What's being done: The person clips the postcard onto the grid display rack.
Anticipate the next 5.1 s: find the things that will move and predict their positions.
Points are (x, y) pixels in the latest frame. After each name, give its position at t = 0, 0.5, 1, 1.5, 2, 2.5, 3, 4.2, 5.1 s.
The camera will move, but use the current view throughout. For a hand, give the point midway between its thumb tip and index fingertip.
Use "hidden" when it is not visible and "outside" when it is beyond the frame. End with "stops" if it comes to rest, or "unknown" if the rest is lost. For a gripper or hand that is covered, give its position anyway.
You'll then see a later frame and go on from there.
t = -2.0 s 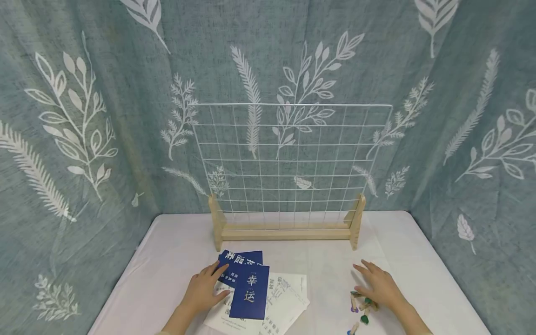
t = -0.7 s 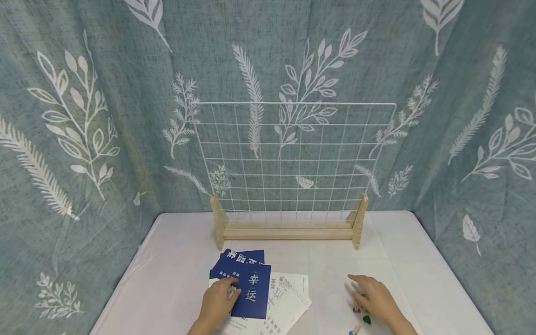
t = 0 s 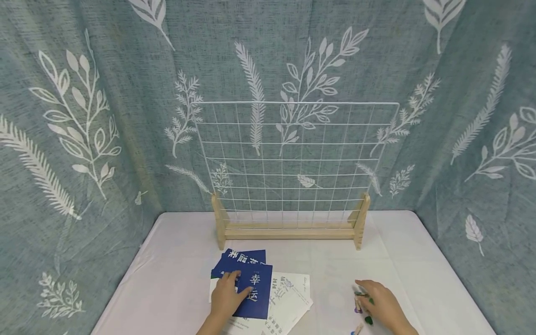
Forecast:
blue postcard with two large gold characters: (253, 290) (254, 291) (252, 292) (252, 290) (243, 286) (241, 285) (247, 280) (245, 257) (250, 251)
left hand: (236, 276) (242, 275) (239, 280) (238, 280) (228, 281) (227, 274) (230, 269) (227, 250) (231, 244)
right hand: (342, 287) (349, 291) (351, 291) (350, 291) (349, 288) (352, 288) (354, 288) (358, 294) (361, 282)

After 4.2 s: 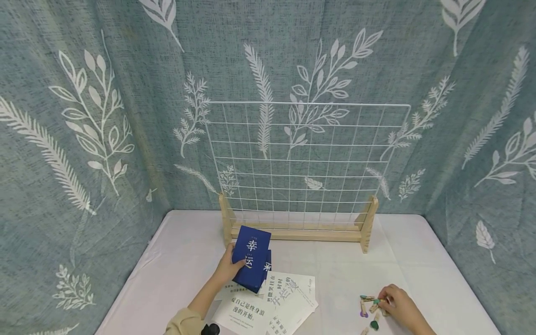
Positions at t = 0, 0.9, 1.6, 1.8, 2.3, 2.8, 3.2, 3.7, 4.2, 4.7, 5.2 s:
blue postcard with two large gold characters: (250, 257) (255, 250) (255, 250) (255, 249) (255, 249) (255, 247) (252, 240) (249, 224) (239, 204) (231, 189) (228, 170)
wooden clip with yellow heart: hidden (390, 289) (370, 281) (362, 275) (349, 261) (348, 252) (347, 245) (343, 236) (334, 221) (325, 196) (299, 170)
left hand: (233, 249) (236, 243) (237, 243) (237, 242) (238, 243) (238, 244) (235, 238) (232, 225) (221, 206) (214, 191) (211, 173)
right hand: (364, 299) (367, 287) (351, 273) (346, 270) (337, 258) (336, 249) (333, 242) (330, 235) (321, 219) (313, 195) (288, 170)

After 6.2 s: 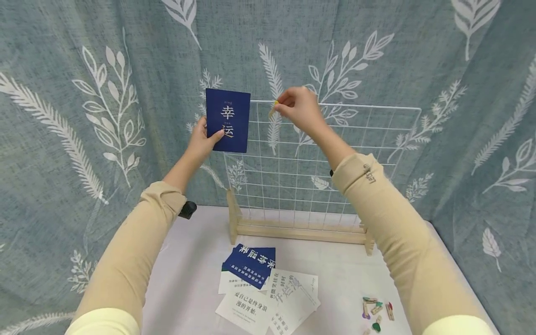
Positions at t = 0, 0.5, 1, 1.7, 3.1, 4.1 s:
blue postcard with two large gold characters: (228, 121) (225, 114) (229, 128) (238, 140) (240, 139) (245, 133)
wooden clip with yellow heart: (275, 106) (274, 101) (272, 106) (265, 116) (260, 118) (264, 113)
left hand: (213, 126) (212, 123) (215, 135) (224, 146) (228, 144) (231, 138)
right hand: (265, 108) (265, 102) (263, 107) (257, 116) stops

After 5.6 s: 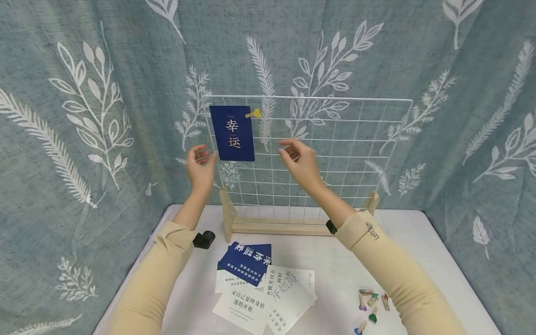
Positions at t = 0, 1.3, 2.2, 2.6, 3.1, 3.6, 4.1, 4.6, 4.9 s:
left hand: (203, 151) (236, 212) (232, 247) (222, 257) (225, 279) (230, 285) (236, 280) (240, 264) (241, 264)
right hand: (269, 149) (294, 209) (329, 236) (341, 242) (353, 256) (358, 263) (361, 271) (361, 280) (359, 288)

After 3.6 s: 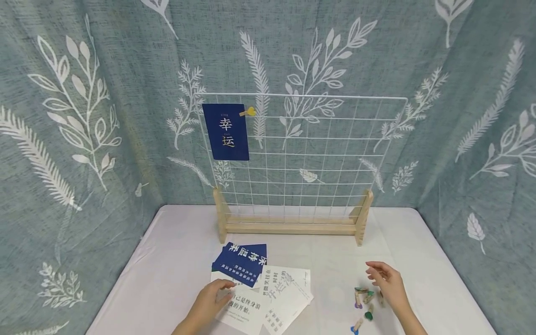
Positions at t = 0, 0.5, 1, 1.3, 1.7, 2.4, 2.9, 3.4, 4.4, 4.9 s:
blue postcard with bold white characters: (240, 264) (240, 264) (241, 264) (241, 265) (242, 264) (242, 265) (241, 266) (237, 264) (245, 259) (251, 257)
left hand: (225, 287) (232, 281) (235, 264) (236, 265) (231, 264) (234, 264) (231, 263) (229, 262) (228, 249) (233, 250)
right hand: (354, 261) (357, 269) (357, 278) (355, 286) (350, 291) (346, 289) (349, 292) (349, 290) stops

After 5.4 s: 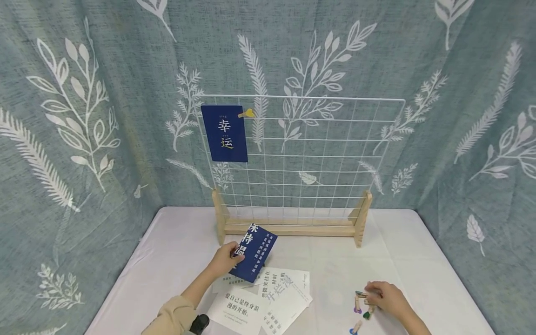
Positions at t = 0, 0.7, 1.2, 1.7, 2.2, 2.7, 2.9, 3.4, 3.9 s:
blue postcard with bold white characters: (252, 253) (253, 232) (252, 219) (259, 211) (262, 210) (259, 209) (259, 207) (265, 210) (265, 207)
wooden clip with red heart: hidden (382, 305) (382, 305) (381, 305) (378, 301) (375, 292) (371, 283) (354, 255) (353, 248)
left hand: (233, 253) (235, 234) (235, 223) (242, 215) stops
right hand: (351, 290) (362, 290) (363, 291) (367, 293) (367, 291) (363, 282) (357, 274) (345, 252) (343, 244)

